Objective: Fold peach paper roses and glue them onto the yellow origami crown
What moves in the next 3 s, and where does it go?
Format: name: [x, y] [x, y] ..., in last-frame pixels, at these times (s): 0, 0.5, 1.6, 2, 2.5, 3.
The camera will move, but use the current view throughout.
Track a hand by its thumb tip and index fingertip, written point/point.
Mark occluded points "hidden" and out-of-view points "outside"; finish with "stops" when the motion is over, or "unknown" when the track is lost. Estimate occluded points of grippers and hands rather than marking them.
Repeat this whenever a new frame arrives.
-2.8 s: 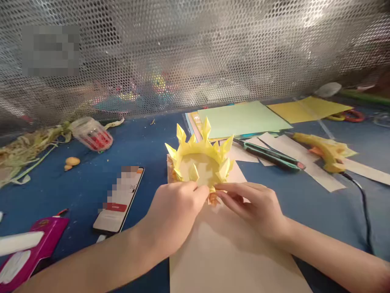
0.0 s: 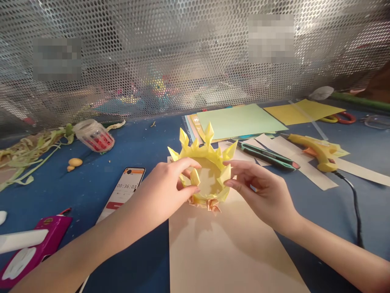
yellow origami crown with peach roses: [204, 173] [209, 175] [206, 176] [195, 159] [165, 140] [161, 132]
left hand: [190, 187]/[200, 172] [198, 194]/[204, 187] [190, 201]/[208, 177] [182, 178]/[194, 158] [160, 152]/[166, 136] [156, 149]/[143, 120]
right hand: [226, 178]/[221, 167] [231, 188]/[225, 175] [224, 194]/[229, 193] [226, 189]/[241, 148] [226, 185]/[220, 190] [224, 194]/[214, 203]

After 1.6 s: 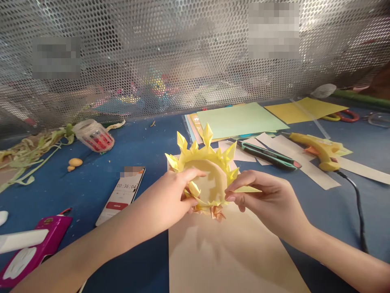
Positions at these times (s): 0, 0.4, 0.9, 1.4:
yellow origami crown with peach roses: [206, 176] [194, 159] [165, 140] [161, 131]
left hand: [189, 201]/[208, 176] [181, 178]/[194, 158] [159, 152]/[166, 136] [155, 149]/[142, 120]
right hand: [223, 194]/[229, 194] [226, 189]/[241, 147] [226, 185]/[220, 190] [224, 195]/[214, 203]

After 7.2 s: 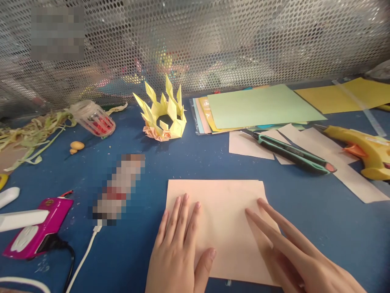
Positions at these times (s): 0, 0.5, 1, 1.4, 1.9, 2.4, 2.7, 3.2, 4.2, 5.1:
left hand: [206, 244]/[200, 204] [203, 243]/[201, 205] [202, 242]/[199, 204] [200, 239]/[198, 203] [201, 240]/[200, 203] [201, 238]/[199, 202] [210, 247]/[199, 204] [205, 244]/[198, 203] [194, 238]/[197, 202] [172, 252]/[182, 222]
right hand: [273, 247]/[248, 209] [270, 238]/[246, 199] [250, 217]/[241, 184] [246, 214]/[243, 181] [248, 216]/[248, 186] [246, 216]/[247, 186] [247, 217]/[248, 187] [248, 217]/[248, 186] [202, 240]/[192, 206] [285, 277]/[265, 246]

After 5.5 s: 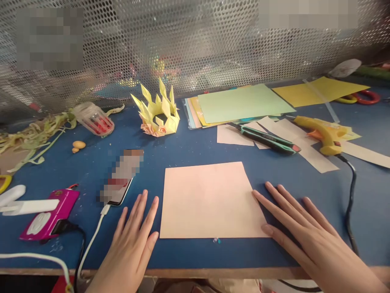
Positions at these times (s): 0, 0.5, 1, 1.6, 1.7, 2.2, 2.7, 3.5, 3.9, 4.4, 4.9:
large peach paper sheet: [210, 199] [212, 194] [206, 177] [201, 179] [201, 179] stops
black and teal utility knife: [268, 139] [263, 136] [263, 139] [270, 141] [270, 141] [266, 150] [271, 170] [288, 200] [288, 201] [295, 204] [293, 204]
left hand: [148, 227]/[155, 199] [213, 232]/[220, 223] [201, 202]/[200, 208] [208, 180]/[206, 157] [208, 179]/[208, 152] [209, 178]/[209, 157] [211, 175]/[230, 166] [245, 210]/[245, 172] unknown
right hand: [270, 230]/[253, 199] [255, 138]/[258, 126] [258, 140]/[257, 131] [264, 144]/[260, 135] [264, 144]/[259, 137] [265, 154]/[254, 146] [275, 174]/[255, 168] [290, 203]/[268, 188] [281, 207]/[269, 187] [288, 208]/[276, 190] [286, 207]/[274, 190]

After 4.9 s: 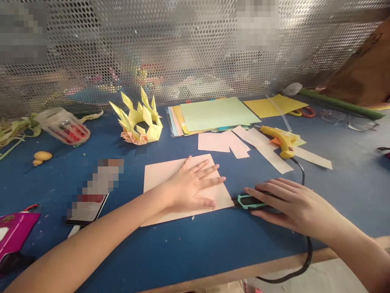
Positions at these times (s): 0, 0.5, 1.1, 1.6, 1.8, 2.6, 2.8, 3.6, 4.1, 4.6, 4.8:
black and teal utility knife: [261, 202] [261, 203] [261, 203] [264, 214] [269, 216] [297, 214] [299, 220] [288, 214] [266, 210] [259, 210] [256, 208]
left hand: [221, 211]/[225, 179] [221, 210]/[226, 179] [220, 209]/[225, 179] [221, 210]/[226, 180] [219, 208]/[226, 180] [214, 202]/[231, 194] [215, 202]/[236, 196] [214, 203]/[211, 206] [213, 203]/[215, 208] [213, 203]/[215, 207] [209, 185]/[223, 182]
right hand: [255, 206]/[246, 191] [257, 208]/[244, 192] [258, 209]/[245, 191] [260, 211]/[246, 201] [269, 215]/[255, 207] [292, 210]/[276, 181] [296, 214]/[270, 195] [274, 203]/[270, 201] [266, 215]/[250, 199] [262, 215]/[242, 197] [260, 213]/[239, 198]

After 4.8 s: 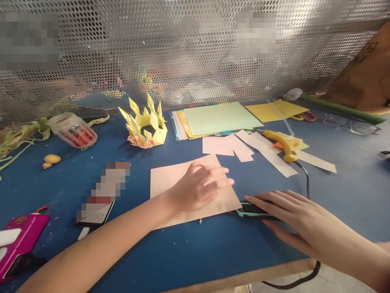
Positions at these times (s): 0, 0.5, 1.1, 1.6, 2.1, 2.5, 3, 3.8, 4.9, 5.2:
black and teal utility knife: [263, 212] [258, 212] [259, 211] [261, 215] [255, 216] [250, 215] [250, 216] [240, 215] [239, 217] [232, 217]
left hand: [216, 188]/[229, 185] [226, 208]/[226, 176] [225, 207]/[226, 177] unknown
right hand: [267, 216]/[245, 201] [252, 216]/[241, 199] [255, 216]/[243, 200] [263, 223]/[249, 204] [255, 224]/[244, 203] [248, 220]/[240, 203] [250, 221]/[241, 205] [236, 220]/[236, 211] [236, 222]/[235, 212] [228, 222]/[227, 212]

